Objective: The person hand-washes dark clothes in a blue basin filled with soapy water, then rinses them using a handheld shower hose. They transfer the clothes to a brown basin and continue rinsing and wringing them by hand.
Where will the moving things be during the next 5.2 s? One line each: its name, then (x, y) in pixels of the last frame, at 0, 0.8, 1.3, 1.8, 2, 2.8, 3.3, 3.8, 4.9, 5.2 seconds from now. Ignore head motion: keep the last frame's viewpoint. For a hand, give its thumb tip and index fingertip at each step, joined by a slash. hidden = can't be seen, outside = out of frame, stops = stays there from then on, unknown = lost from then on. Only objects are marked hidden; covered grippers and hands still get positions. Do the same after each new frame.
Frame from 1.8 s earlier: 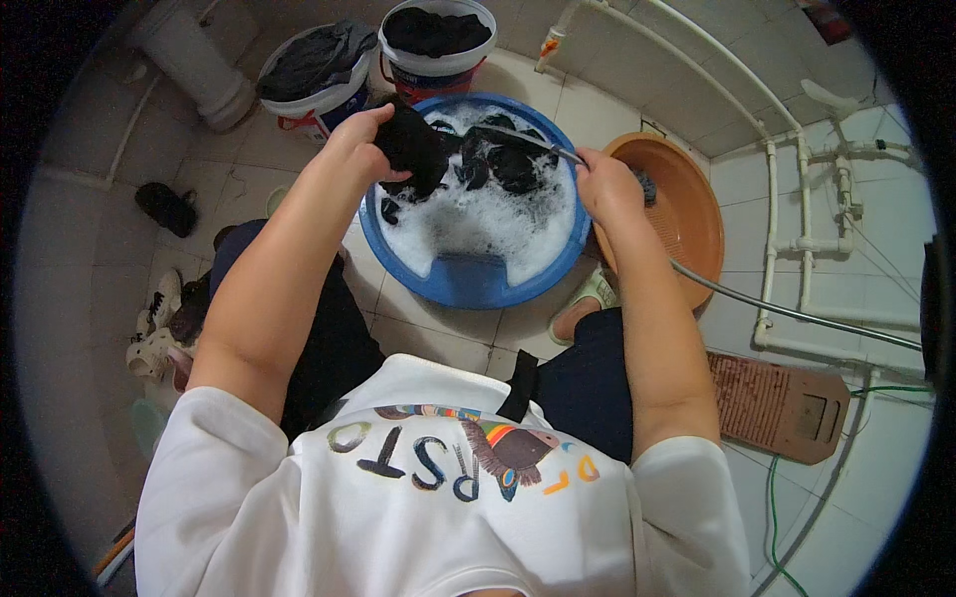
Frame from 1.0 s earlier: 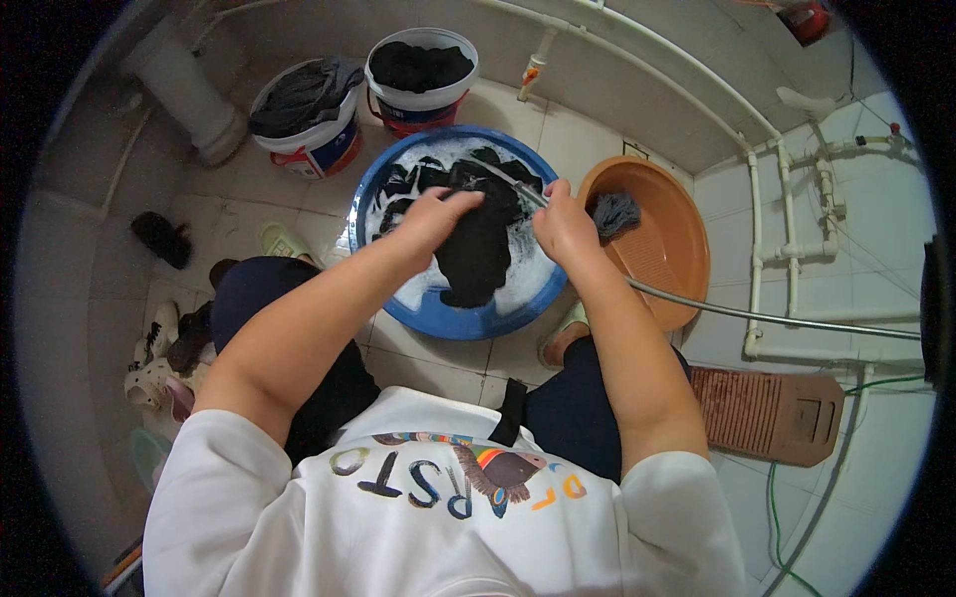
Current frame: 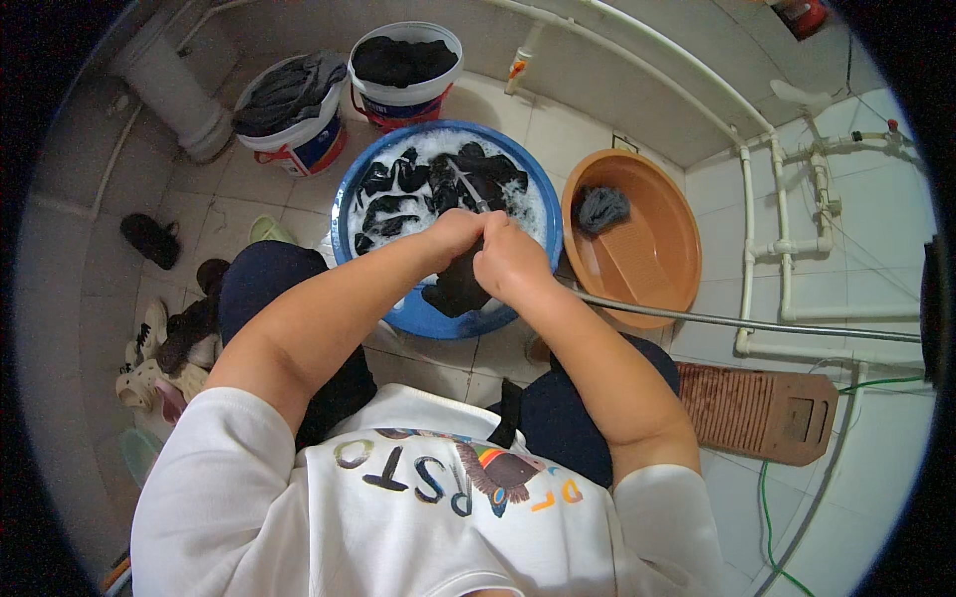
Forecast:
metal shower hose: (642, 309) (677, 314) (657, 312) (643, 297) (643, 299) (695, 289) (669, 275) (680, 292) (678, 283) (677, 282)
small black cloth: (457, 287) (466, 290) (477, 288) (483, 268) (482, 271) (485, 265) (485, 259) (476, 262) (470, 283) (471, 283)
left hand: (500, 217)/(497, 237) (485, 232)/(481, 248) (489, 232)/(485, 246) (492, 221)/(489, 236) (496, 225)/(491, 238) (505, 214)/(503, 229) (503, 206)/(505, 222) (506, 247)/(494, 231) (485, 272)/(489, 247) (486, 273)/(489, 247)
right hand: (492, 248)/(497, 231) (745, 338)/(739, 332) (636, 301)/(626, 291) (612, 309)/(599, 299) (596, 311)/(588, 319) (569, 259)/(564, 235) (548, 245)/(539, 240) (562, 223)/(564, 220) (565, 213)/(567, 210) (565, 213)/(566, 211)

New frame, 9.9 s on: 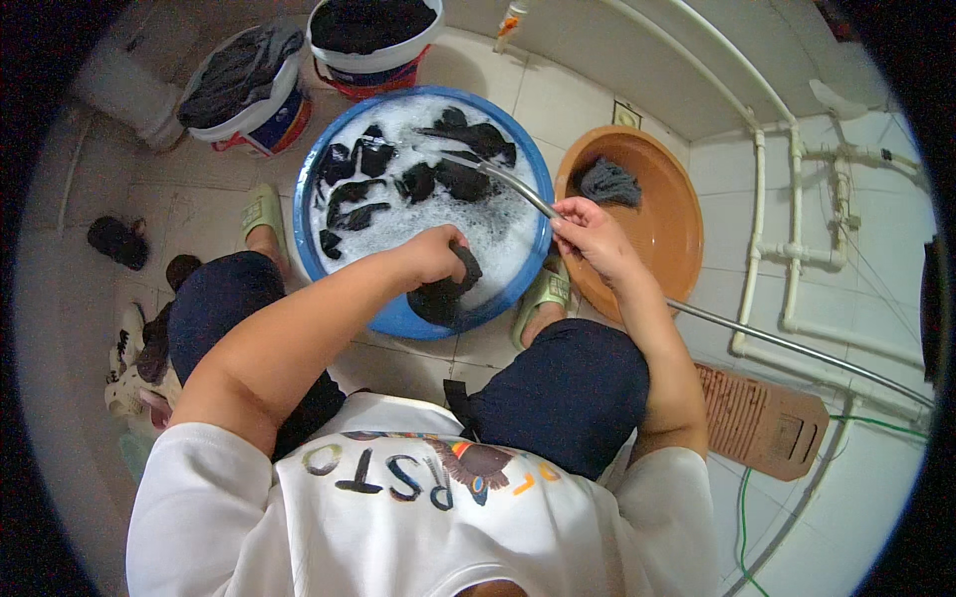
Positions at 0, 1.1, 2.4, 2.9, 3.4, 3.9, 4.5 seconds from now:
metal shower hose: (681, 306) (682, 312) (682, 310) (682, 309) (698, 325) (724, 362) (727, 350)
small black cloth: (444, 290) (444, 290) (444, 290) (443, 290) (442, 289) (493, 268) (658, 271)
left hand: (460, 280)/(464, 253) (462, 279)/(466, 254) (460, 280)/(465, 256) (459, 280)/(464, 255) (454, 279)/(459, 252) (482, 258)/(485, 241) (635, 259)/(630, 256)
right hand: (552, 223)/(553, 213) (568, 205)/(567, 199) (559, 220)/(558, 212) (558, 221)/(557, 212) (572, 222)/(565, 221) (663, 270)/(666, 262) (636, 307)/(639, 305)

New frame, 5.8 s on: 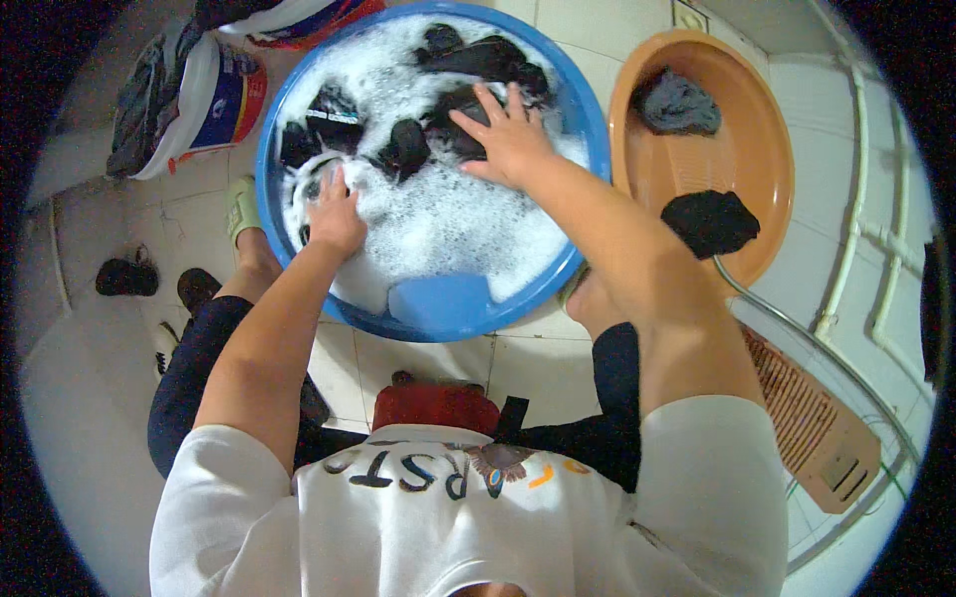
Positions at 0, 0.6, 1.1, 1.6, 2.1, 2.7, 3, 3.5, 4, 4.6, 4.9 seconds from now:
black garment with white drawstring: (466, 119) (475, 133) (394, 201) (416, 145) (461, 144) (451, 164) (445, 197) (333, 293) (345, 366) (221, 158) (156, 154)
black garment: (321, 137) (320, 78) (320, 78) (320, 78) (320, 78) (320, 78) (320, 78) hidden hidden hidden hidden
left hand: (358, 223)/(354, 194) (380, 206)/(372, 201) (352, 136)/(415, 126) (372, 158)/(328, 142) (428, 207)/(429, 169) (387, 179)/(383, 165) (344, 220)/(325, 176) unknown
right hand: (473, 165)/(463, 118) (501, 141)/(510, 123) (379, 198)/(366, 188) (505, 131)/(522, 98) (460, 145)/(488, 122) (532, 175)/(518, 148) (579, 98)/(578, 65) (522, 179)/(550, 104) (329, 296)/(348, 201) (433, 213)/(456, 116) (365, 127)/(387, 114)

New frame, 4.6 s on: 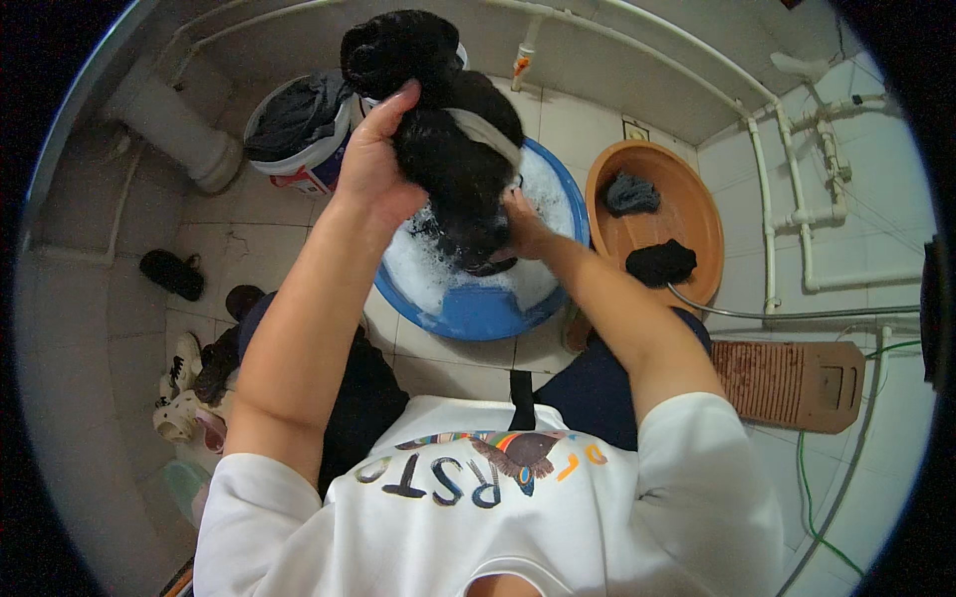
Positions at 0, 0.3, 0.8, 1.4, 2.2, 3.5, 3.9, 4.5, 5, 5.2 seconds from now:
black garment with white drawstring: (456, 142) (443, 126) (506, 196) (474, 231) (537, 181) (524, 215) (527, 213) (552, 185) (548, 163) (543, 171)
left hand: (411, 87)/(445, 83) (365, 71)/(406, 67) (386, 127)/(401, 130) (383, 142)/(406, 150) (371, 127)/(397, 133) (387, 137)/(414, 145) (395, 140)/(415, 149) (454, 253)/(447, 187) (480, 209)/(470, 178) (456, 159)/(460, 156)
right hand: (488, 240)/(504, 189) (467, 178)/(468, 183) (563, 130)/(548, 137) (515, 240)/(537, 232) (599, 126)/(573, 118) (540, 273)/(543, 268) (534, 280)/(537, 279) (597, 126)/(578, 118) (617, 159)/(581, 129) (672, 131)/(616, 124)

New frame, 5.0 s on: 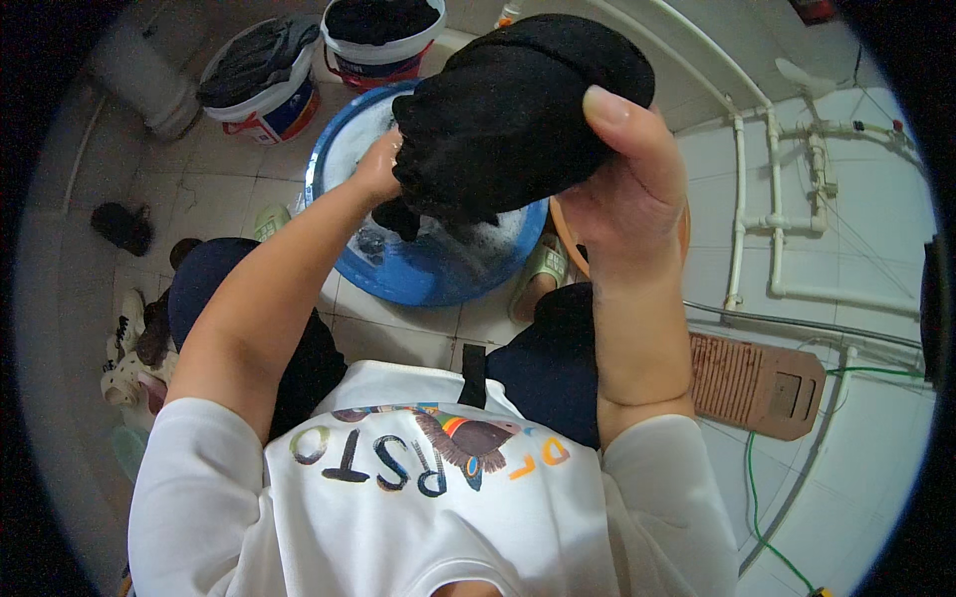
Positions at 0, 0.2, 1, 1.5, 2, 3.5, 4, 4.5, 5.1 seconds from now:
black garment with white drawstring: (515, 119) (511, 129) (448, 126) (456, 130) (418, 166) (576, 160) stops
black garment: hidden hidden hidden hidden hidden (480, 164) (468, 171) (417, 67) (332, 102)
left hand: (434, 162)/(428, 129) (414, 106)/(420, 106) (401, 95)/(447, 91) (424, 107)/(467, 112) (431, 143)/(455, 146) (440, 141)/(437, 146) (411, 143)/(414, 151) (349, 92)/(362, 100) (332, 89)/(348, 96)
right hand: (601, 103)/(560, 62) (667, 96)/(601, 79) (573, 99)/(490, 76) (515, 76)/(471, 81) (421, 137)/(407, 132) (549, 157)/(551, 149) (478, 231)/(485, 215) (576, 19)/(570, 20) (459, 92)/(479, 64)

